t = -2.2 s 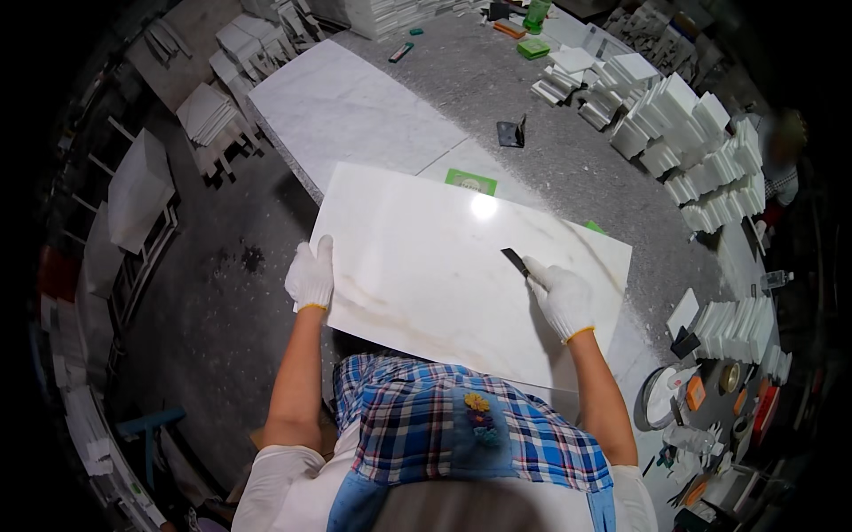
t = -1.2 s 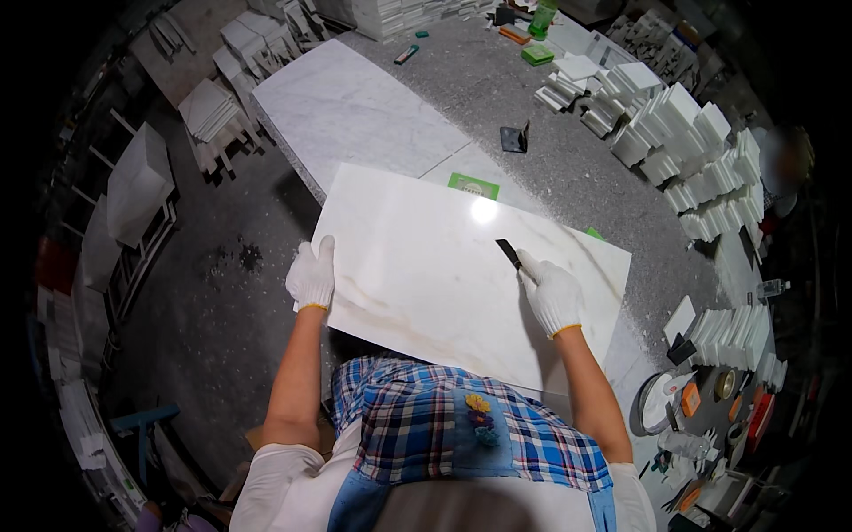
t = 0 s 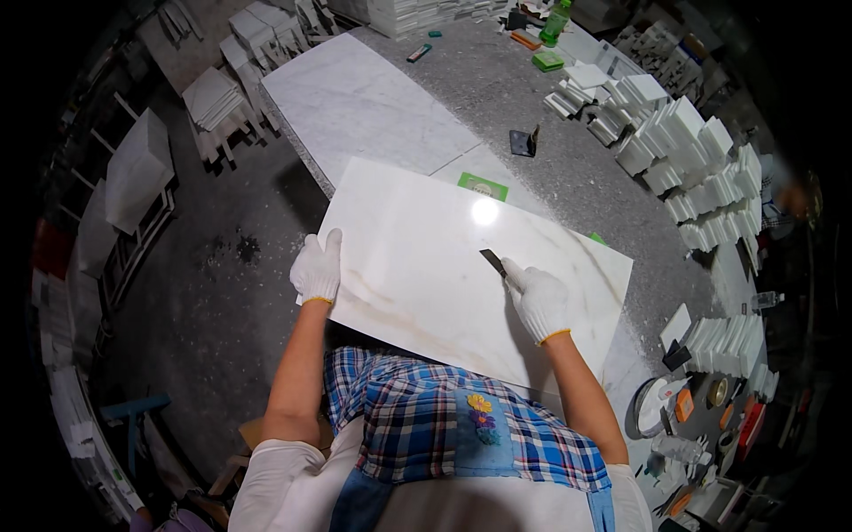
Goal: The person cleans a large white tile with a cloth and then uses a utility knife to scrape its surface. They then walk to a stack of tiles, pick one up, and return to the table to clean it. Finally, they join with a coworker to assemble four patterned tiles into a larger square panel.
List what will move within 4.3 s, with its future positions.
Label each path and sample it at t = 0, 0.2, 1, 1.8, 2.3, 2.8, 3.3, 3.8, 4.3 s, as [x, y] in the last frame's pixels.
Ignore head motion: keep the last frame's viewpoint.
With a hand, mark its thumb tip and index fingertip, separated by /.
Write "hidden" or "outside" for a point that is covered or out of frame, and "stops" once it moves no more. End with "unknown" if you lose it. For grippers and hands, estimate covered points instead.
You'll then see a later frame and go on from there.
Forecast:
dark utility knife blade: [495, 263] [535, 256] [534, 287] [498, 347] [480, 359] [489, 355] [501, 350] [515, 353] [512, 351]
right hand: [512, 279]/[509, 265] [545, 274]/[544, 257] [545, 309]/[545, 293] [506, 370]/[509, 351] [486, 379]/[492, 361] [494, 374]/[505, 357] [503, 370]/[508, 357] [510, 375]/[518, 360] [510, 372]/[519, 361]

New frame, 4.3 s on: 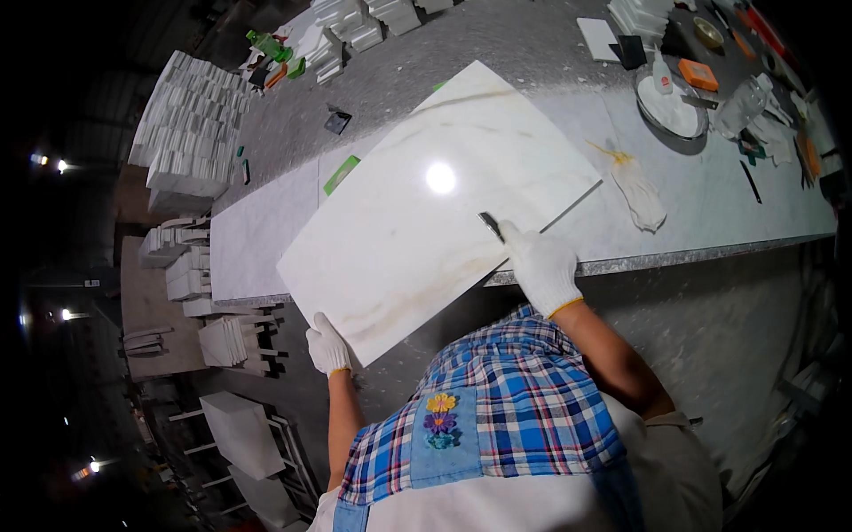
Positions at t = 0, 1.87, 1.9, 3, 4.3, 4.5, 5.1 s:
large white marble tile: [437, 209] [438, 212] [439, 212] [442, 212] [446, 212] [446, 214] [448, 222]
dark utility knife blade: [494, 227] [498, 227] [502, 218] [499, 230] [542, 200] [509, 228] [515, 231]
right hand: [514, 242]/[511, 226] [530, 233]/[520, 222] [533, 227]/[523, 217] [534, 234]/[518, 224] [557, 222]/[555, 201] [534, 246]/[528, 226] [546, 242]/[533, 224]

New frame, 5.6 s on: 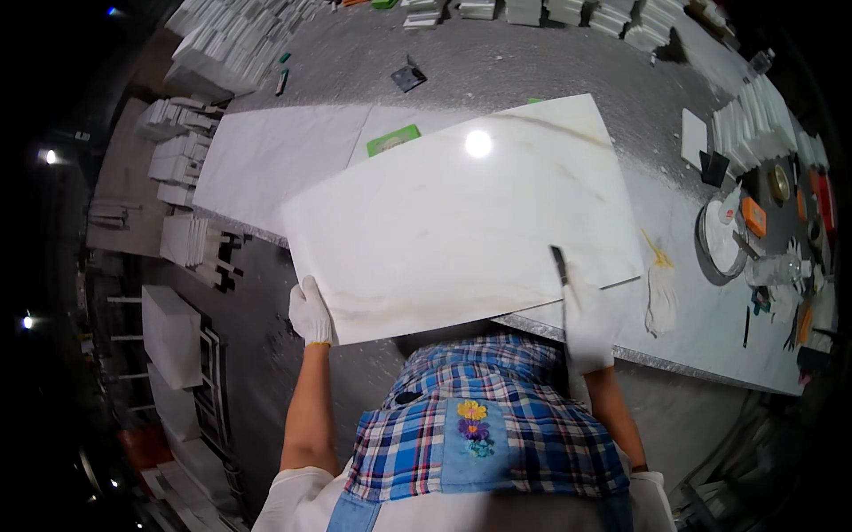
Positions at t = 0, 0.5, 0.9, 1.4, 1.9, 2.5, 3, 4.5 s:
dark utility knife blade: [559, 263] [470, 318] [466, 303] [428, 340] [736, 254] hidden hidden hidden
white glove rag with yellow cuff: [660, 295] [660, 295] [660, 295] [660, 295] [660, 295] [660, 295] [662, 286] [441, 261]
left hand: [307, 277]/[309, 290] [305, 277]/[300, 280] [413, 311]/[412, 305] [374, 298]/[382, 313] [326, 289]/[302, 283] [529, 269]/[480, 239] [521, 300]/[493, 265] [318, 296]/[322, 310]
right hand: [568, 291]/[568, 268] [490, 338]/[482, 312] [478, 334]/[484, 294] [451, 361]/[444, 312] [747, 272]/[745, 268] [737, 268]/[742, 247] [641, 306]/[654, 268] [451, 285]/[435, 256]

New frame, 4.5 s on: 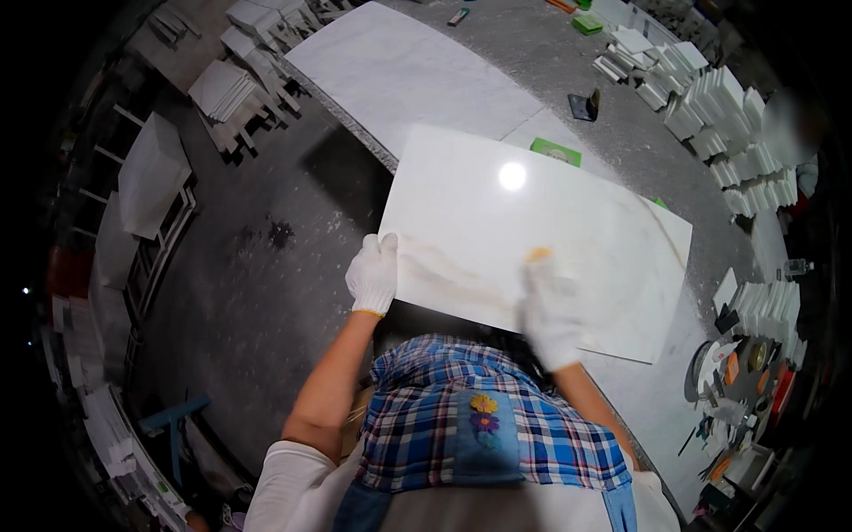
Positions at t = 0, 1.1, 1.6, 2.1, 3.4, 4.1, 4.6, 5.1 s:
large white marble tile: [532, 242] [530, 238] [530, 231] [522, 231] [540, 250] [557, 248] [563, 254] [558, 256]
white glove rag with yellow cuff: [541, 277] [472, 251] [406, 154] [519, 165] [680, 363] [682, 369] stops
left hand: [391, 236]/[378, 250] [389, 238]/[387, 250] [387, 236]/[390, 245] [370, 233]/[401, 248] [389, 225]/[387, 240] [391, 224]/[398, 239] [392, 221]/[404, 231] [393, 219]/[401, 231]
right hand: [530, 299]/[535, 268] [484, 265]/[477, 243] [412, 180]/[405, 159] [516, 188]/[514, 163] [683, 354]/[695, 345] [726, 260]/[724, 260] [732, 283]/[721, 283] [732, 310]/[728, 304]

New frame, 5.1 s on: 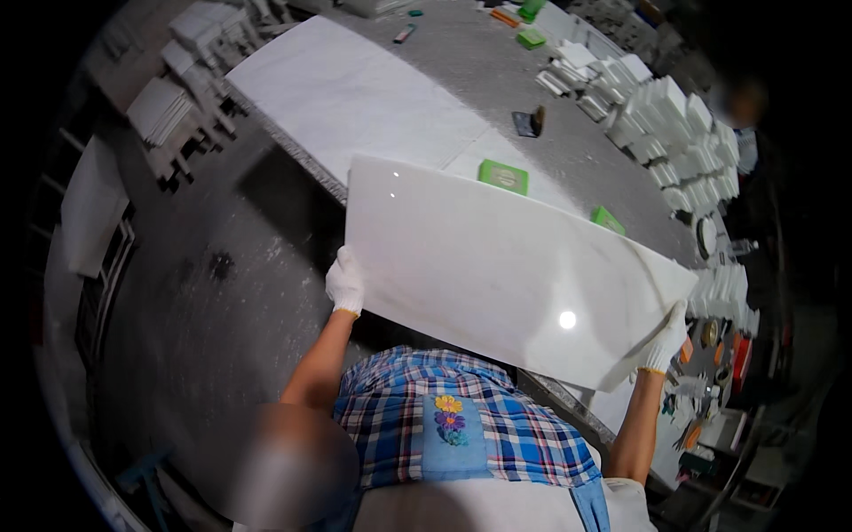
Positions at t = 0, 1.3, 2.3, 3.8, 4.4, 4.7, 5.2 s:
large white marble tile: [506, 270] [481, 272] [506, 285] [501, 269] [449, 242] [385, 240] [238, 254]
left hand: [342, 248]/[349, 258] [336, 250]/[341, 262] [327, 250]/[332, 259] [323, 253]/[329, 261] [341, 252]/[345, 260] [297, 265]/[312, 275] [208, 326]/[229, 322]
right hand: [681, 303]/[675, 297] [590, 269]/[621, 245] [639, 293]/[665, 282] [603, 321]/[628, 313] [572, 209]/[579, 194] [511, 180]/[516, 167] [308, 130]/[317, 125]

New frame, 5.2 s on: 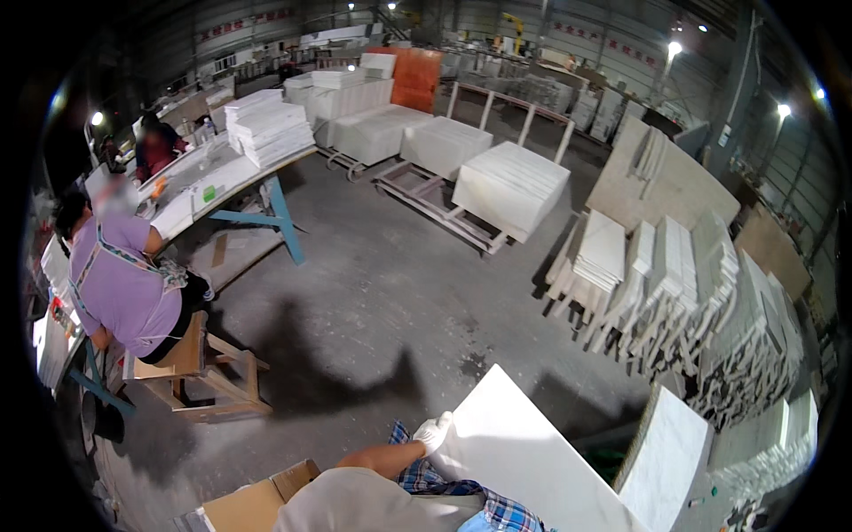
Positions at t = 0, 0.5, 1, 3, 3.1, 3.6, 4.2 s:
large white marble tile: [526, 465] [495, 377] [469, 283] [388, 130] [384, 130] [352, 115] [331, 106]
left hand: [447, 412]/[446, 424] [382, 376]/[386, 390] [382, 302]/[386, 320] [337, 160]/[338, 168] [332, 160]/[336, 167] [307, 141]/[309, 149] [291, 122]/[295, 125]
right hand: [630, 519]/[632, 515] [635, 413]/[630, 411] [606, 283]/[602, 286] [439, 106]/[439, 111] [435, 106]/[435, 110] [392, 92]/[390, 96] [372, 91]/[370, 94]

